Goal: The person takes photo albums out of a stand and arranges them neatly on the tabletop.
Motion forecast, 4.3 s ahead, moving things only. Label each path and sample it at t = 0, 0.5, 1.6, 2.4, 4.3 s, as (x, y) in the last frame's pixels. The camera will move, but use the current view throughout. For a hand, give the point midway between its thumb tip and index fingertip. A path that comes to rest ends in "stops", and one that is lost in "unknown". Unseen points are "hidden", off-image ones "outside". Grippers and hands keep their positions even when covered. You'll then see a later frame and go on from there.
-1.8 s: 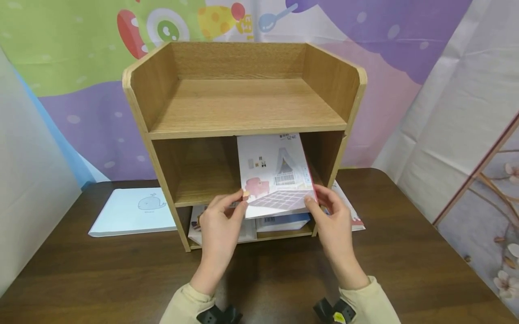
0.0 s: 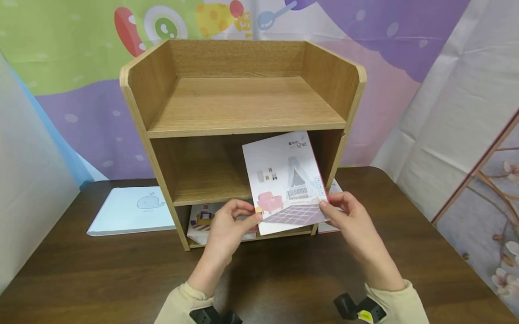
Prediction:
white album with pink armchair and canopy cover: (285, 182) (292, 188) (302, 200) (325, 202) (375, 187)
left hand: (256, 210) (263, 213) (271, 223) (284, 220) (331, 203)
right hand: (316, 200) (320, 200) (321, 210) (334, 209) unknown

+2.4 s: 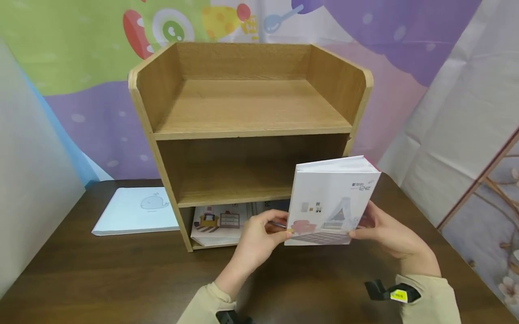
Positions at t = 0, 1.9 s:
white album with pink armchair and canopy cover: (329, 205) (380, 192)
left hand: (287, 223) (335, 207)

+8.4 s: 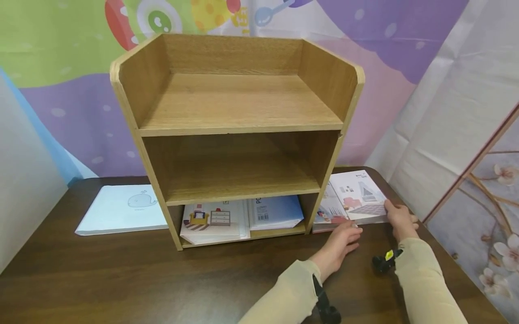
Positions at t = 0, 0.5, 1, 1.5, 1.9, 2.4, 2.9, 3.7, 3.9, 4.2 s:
left hand: (352, 223) (344, 224) (334, 224) (330, 234) (319, 236) (305, 242) (280, 236) (238, 225) (233, 222) (220, 221)
right hand: (384, 203) (381, 204) (368, 199) (356, 200) (347, 200) (334, 205) (321, 215) (304, 220) (297, 224) (287, 224)

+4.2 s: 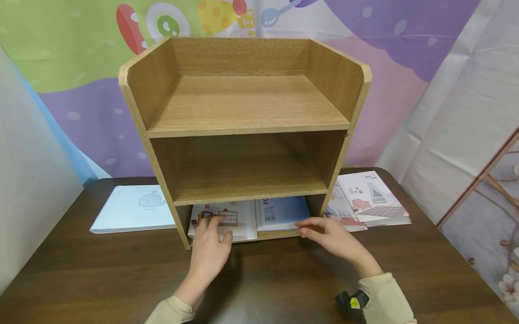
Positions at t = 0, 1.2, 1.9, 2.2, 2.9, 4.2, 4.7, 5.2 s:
white album with yellow armchair and dresser cover: (224, 216) (224, 216) (223, 217) (225, 216) (226, 220) (230, 225) (230, 228) (230, 231)
left hand: (226, 221) (204, 236) (201, 235) (203, 235) (204, 237) stops
right hand: (293, 225) (258, 222) (252, 227) (252, 229) (254, 233) (256, 236) (256, 238) (257, 240)

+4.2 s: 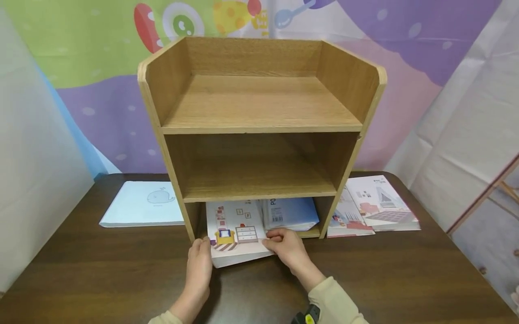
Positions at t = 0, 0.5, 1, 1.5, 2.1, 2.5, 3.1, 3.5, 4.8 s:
white album with yellow armchair and dresser cover: (237, 224) (237, 226) (237, 230) (237, 233) (237, 236) (236, 237) (234, 237) (235, 239) (226, 259)
left hand: (210, 239) (210, 235) (208, 236) (208, 235) (209, 234) (210, 238) (208, 229) (206, 228) (201, 246)
right hand: (262, 236) (263, 238) (263, 240) (261, 242) (260, 248) (260, 249) (260, 246) (257, 245) (250, 259)

